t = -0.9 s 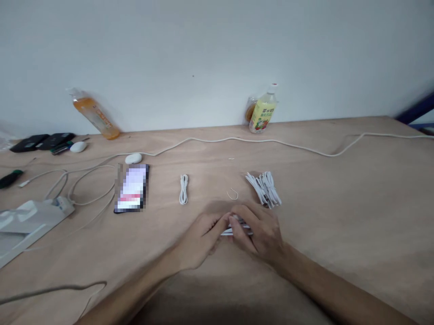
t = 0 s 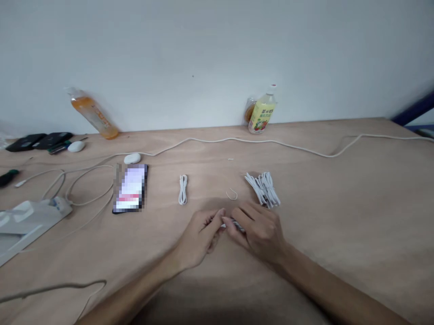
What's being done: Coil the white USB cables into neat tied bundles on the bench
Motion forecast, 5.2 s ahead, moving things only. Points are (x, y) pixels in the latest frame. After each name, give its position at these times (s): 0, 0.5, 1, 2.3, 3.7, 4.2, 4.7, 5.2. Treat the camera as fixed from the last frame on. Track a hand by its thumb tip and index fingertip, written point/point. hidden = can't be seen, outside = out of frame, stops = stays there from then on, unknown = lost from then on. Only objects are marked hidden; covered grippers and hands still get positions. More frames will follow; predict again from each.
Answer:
left hand: (228, 209)/(219, 234) (225, 214)/(223, 232) (228, 211)/(221, 235) (229, 212)/(222, 240) (225, 214)/(229, 230) (232, 223)/(229, 224) (228, 215)/(232, 234) (225, 217)/(224, 226)
right hand: (226, 215)/(231, 227) (231, 213)/(227, 227) (230, 212)/(233, 231) (230, 213)/(230, 231) (230, 209)/(233, 229) (230, 206)/(241, 231) (234, 210)/(237, 231) (228, 210)/(234, 233)

